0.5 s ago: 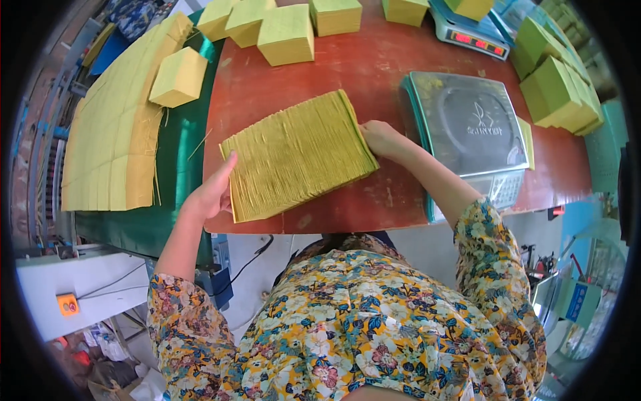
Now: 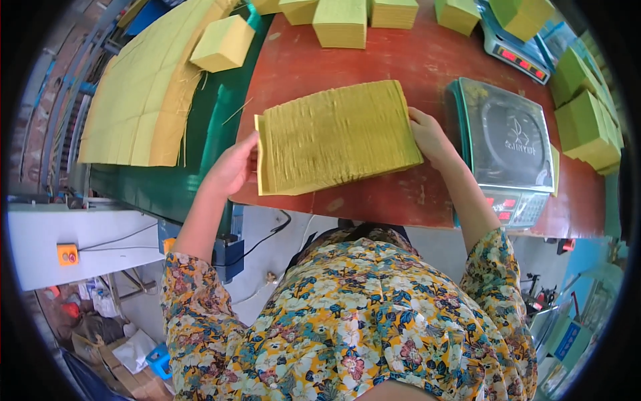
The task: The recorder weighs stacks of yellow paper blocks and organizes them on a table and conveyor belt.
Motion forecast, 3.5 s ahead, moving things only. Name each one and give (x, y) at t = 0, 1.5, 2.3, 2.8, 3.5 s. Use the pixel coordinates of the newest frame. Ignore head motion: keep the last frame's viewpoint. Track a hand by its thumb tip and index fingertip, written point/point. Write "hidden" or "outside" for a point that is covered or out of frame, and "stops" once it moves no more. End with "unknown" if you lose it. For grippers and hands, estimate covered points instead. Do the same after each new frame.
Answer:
long stack of yellow paper sheets: (338, 138) (342, 113) (341, 114) (348, 115) (348, 113)
left hand: (257, 133)/(273, 143) (278, 148)/(287, 145) (275, 153)/(283, 149) (288, 150)/(282, 130) (289, 144)/(280, 123)
right hand: (401, 118)/(393, 113) (409, 113)/(405, 93) (409, 117)/(405, 93) (412, 114)/(405, 96) (414, 114)/(406, 97)

